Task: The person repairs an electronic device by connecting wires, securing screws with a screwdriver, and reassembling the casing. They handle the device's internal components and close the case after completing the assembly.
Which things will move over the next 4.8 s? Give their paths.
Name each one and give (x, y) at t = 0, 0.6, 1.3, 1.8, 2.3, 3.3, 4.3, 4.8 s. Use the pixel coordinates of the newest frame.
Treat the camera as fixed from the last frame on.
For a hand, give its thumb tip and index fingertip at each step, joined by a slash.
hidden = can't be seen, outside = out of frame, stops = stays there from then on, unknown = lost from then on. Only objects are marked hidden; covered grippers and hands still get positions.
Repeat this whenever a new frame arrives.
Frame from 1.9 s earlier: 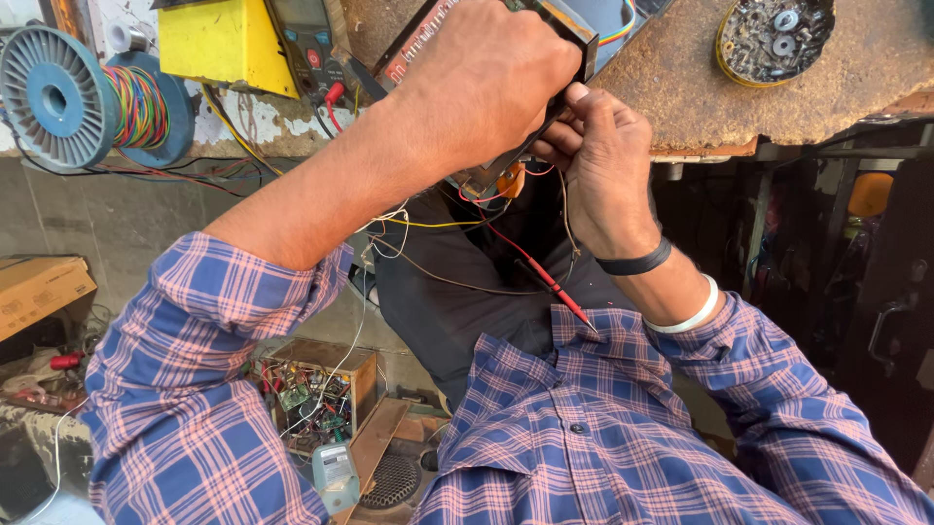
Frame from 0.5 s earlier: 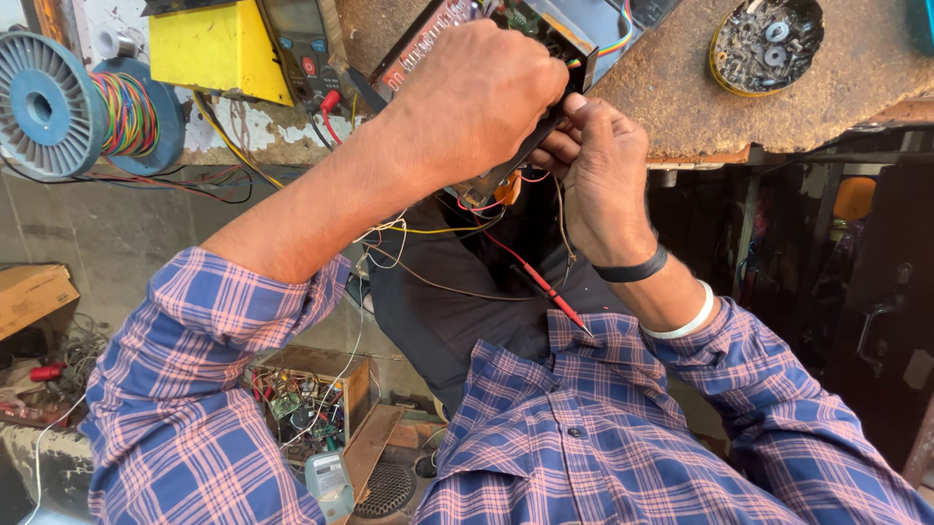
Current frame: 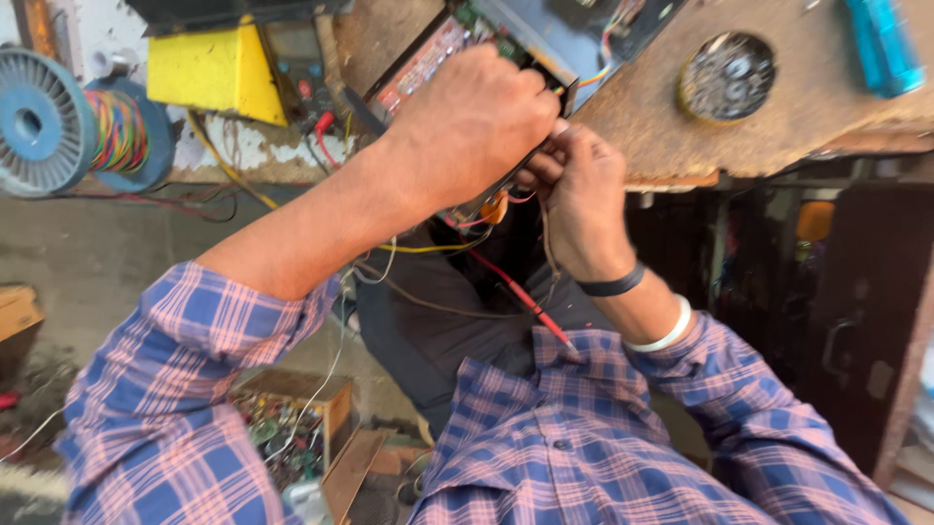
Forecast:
open black metal device chassis with circuit board: (489, 73) (507, 32) (500, 36) (507, 41) (501, 42) (501, 49) (504, 56) (471, 47)
left hand: (527, 135)/(525, 123) (536, 109)/(528, 104) (535, 129)/(536, 119) (530, 132)/(531, 121) (528, 142)/(529, 129) (532, 143)/(533, 130) (516, 94)/(526, 81) (493, 18)/outside
right hand: (569, 118)/(545, 136) (572, 107)/(558, 121) (564, 119)/(540, 128) (568, 114)/(540, 123) (564, 121)/(538, 130) (562, 124)/(539, 134) (573, 96)/(543, 102) (546, 92)/(511, 13)

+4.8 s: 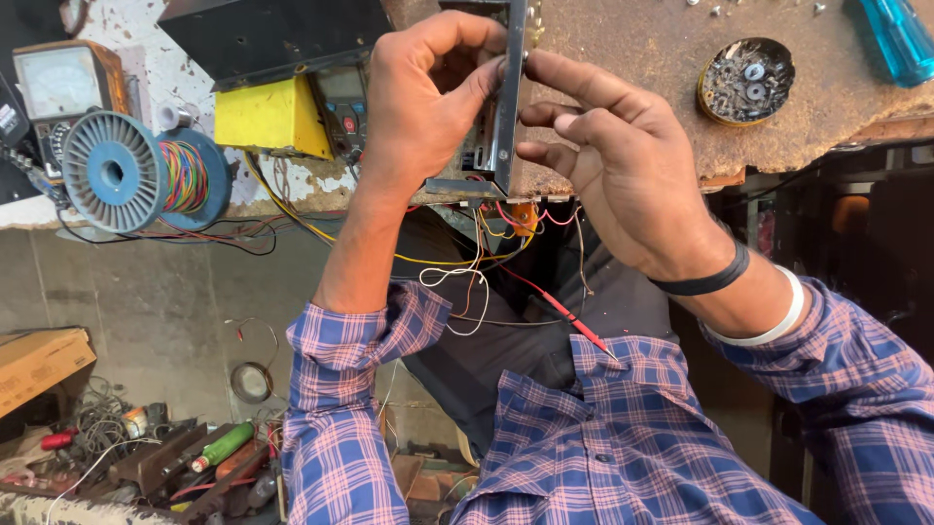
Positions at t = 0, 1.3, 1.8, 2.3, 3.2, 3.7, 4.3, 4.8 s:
open black metal device chassis with circuit board: (499, 88) (473, 92) (474, 92) (466, 87) (466, 83) (470, 86) (480, 59) (486, 27)
long screwdriver with teal handle: hidden hidden hidden (720, 62) hidden hidden (814, 36) (865, 8)
small metal screw: (525, 61) (495, 67) (496, 69) (495, 69) hidden hidden (494, 72) (490, 61)
left hand: (516, 62)/(509, 44) (482, 74)/(474, 62) (481, 76)/(474, 62) (474, 70)/(466, 53) (467, 70)/(460, 55) (473, 72)/(466, 59) (475, 77)/(475, 61) (483, 68)/(477, 53)

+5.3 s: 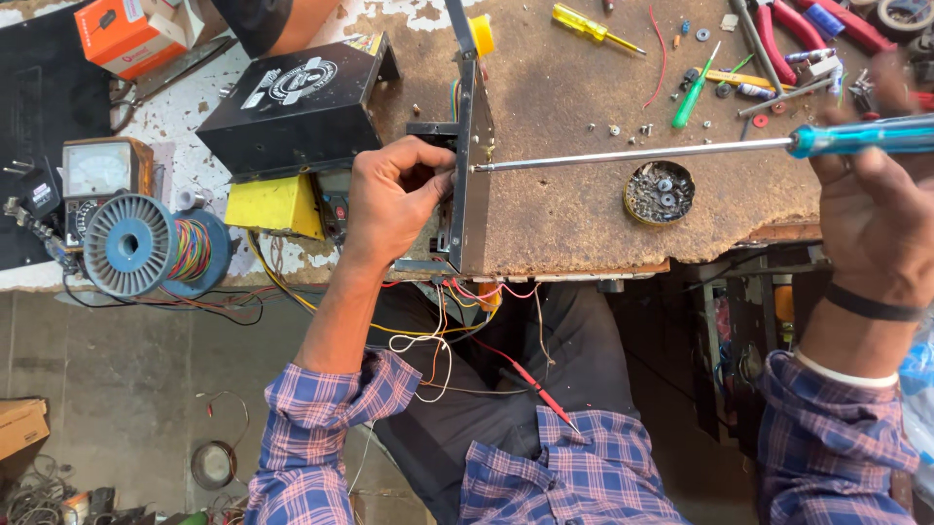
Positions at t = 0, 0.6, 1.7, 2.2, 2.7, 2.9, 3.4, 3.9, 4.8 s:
open black metal device chassis with circuit board: (464, 153) (463, 154) (452, 155) (459, 151) (463, 154) (459, 151) (448, 156) stops
long screwdriver with teal handle: (752, 146) (753, 150) (737, 144) (754, 142) (751, 149) (744, 151) (735, 139) (728, 135) (724, 141)
small metal screw: (474, 168) (478, 166) (478, 157) (476, 160) (475, 162) (470, 161) (479, 154) (484, 152) (487, 153)
right hand: (894, 152)/(867, 141) (888, 151)/(865, 135) (871, 159)/(855, 144) (884, 160)/(886, 130) (883, 147)/outside (885, 148)/(930, 83) (870, 148)/(844, 133) (848, 153)/(830, 137) (837, 154)/(829, 132)

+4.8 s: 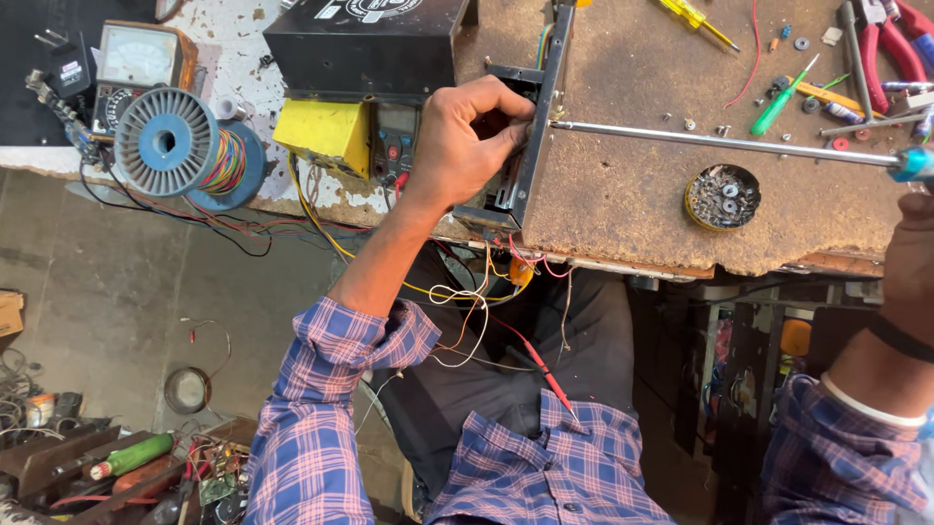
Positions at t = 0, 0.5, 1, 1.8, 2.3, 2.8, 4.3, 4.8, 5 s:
open black metal device chassis with circuit board: (537, 117) (537, 118) (534, 120) (540, 119) (543, 122) (524, 162) stops
long screwdriver with teal handle: (825, 155) (821, 149) (812, 203) (815, 214) outside outside hidden hidden hidden
small metal screw: hidden hidden hidden hidden hidden hidden (587, 329) (569, 325) (565, 328)
left hand: (535, 127)/(528, 115) (536, 124)/(532, 115) (534, 128)/(530, 124) (530, 125)/(533, 114) (546, 127)/(539, 116) (500, 127)/(499, 119) (576, 330)/(564, 319) (553, 327)/(547, 310) (558, 329)/(547, 318)
right hand: (930, 192)/(926, 168) (917, 205)/(916, 186) (911, 237)/(909, 221) (914, 261)/(907, 232) (915, 172)/(930, 145) unknown

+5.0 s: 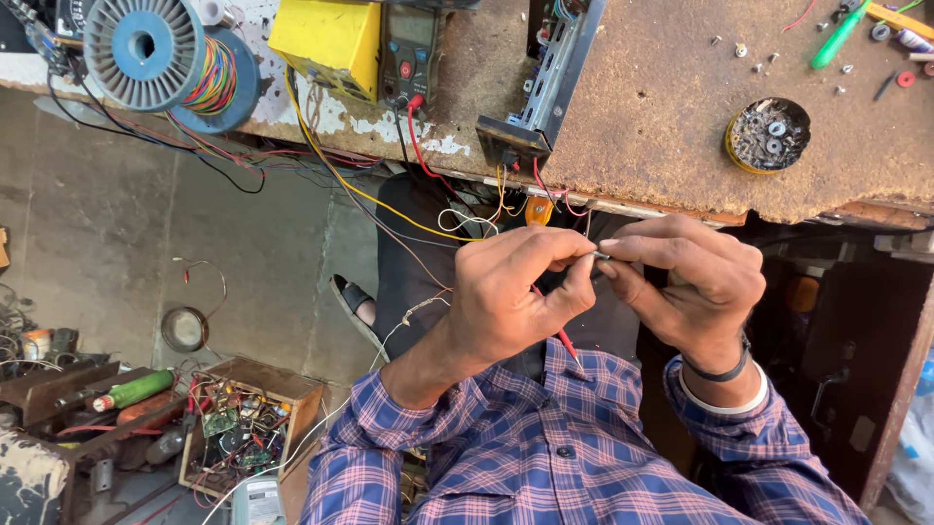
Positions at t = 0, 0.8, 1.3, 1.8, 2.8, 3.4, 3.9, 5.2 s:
open black metal device chassis with circuit board: (552, 76) (552, 76) (552, 76) (552, 76) (552, 76) (552, 76) (552, 76) (524, 110)
small metal screw: (600, 255) (589, 265) (652, 248) (635, 267) (627, 269) (661, 174) (563, 137) (551, 125)
left hand: (593, 256)/(585, 241) (577, 262)/(570, 259) (592, 284)/(586, 277) (624, 267)/(615, 254) (610, 271)/(606, 263) (603, 306)/(591, 316) (519, 198)/(489, 163) (508, 94)/(503, 100)
right hand: (597, 258)/(617, 242) (592, 268)/(603, 255) (663, 258)/(651, 247) (639, 280)/(638, 265) (628, 276)/(629, 269) (664, 191)/(667, 184) (565, 146)/(577, 133) (554, 130)/(566, 122)

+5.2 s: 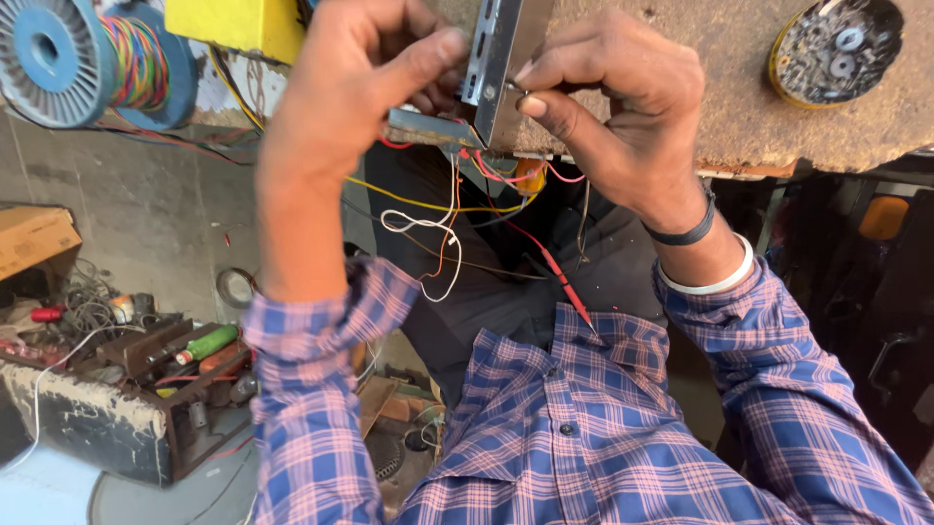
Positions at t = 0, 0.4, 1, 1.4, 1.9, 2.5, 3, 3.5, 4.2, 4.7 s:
open black metal device chassis with circuit board: (485, 66) (484, 72) (490, 74) (494, 69) outside outside outside outside outside (565, 3)
small metal screw: (517, 88) (512, 94) (518, 91) (517, 85) (546, 46) hidden hidden hidden hidden hidden
small metal nut: hidden hidden hidden hidden hidden hidden hidden (592, 238) (391, 110) (554, 79)
left hand: (456, 49)/(459, 53) (469, 97)/(461, 64) (484, 94)/(474, 36) (487, 94)/(483, 56) (502, 54)/(494, 31) (397, 68)/(371, 83) (442, 187)/(417, 189) (587, 272)/(583, 213) (402, 140)/(399, 108) (535, 77)/(540, 51)
right hand: (521, 94)/(536, 81) (516, 101)/(532, 87) (522, 101)/(536, 86) (525, 98)/(540, 75) (530, 174)/(556, 62) outside outside (619, 228)/(594, 215) (554, 117)/(562, 94) (577, 96)/(572, 61)

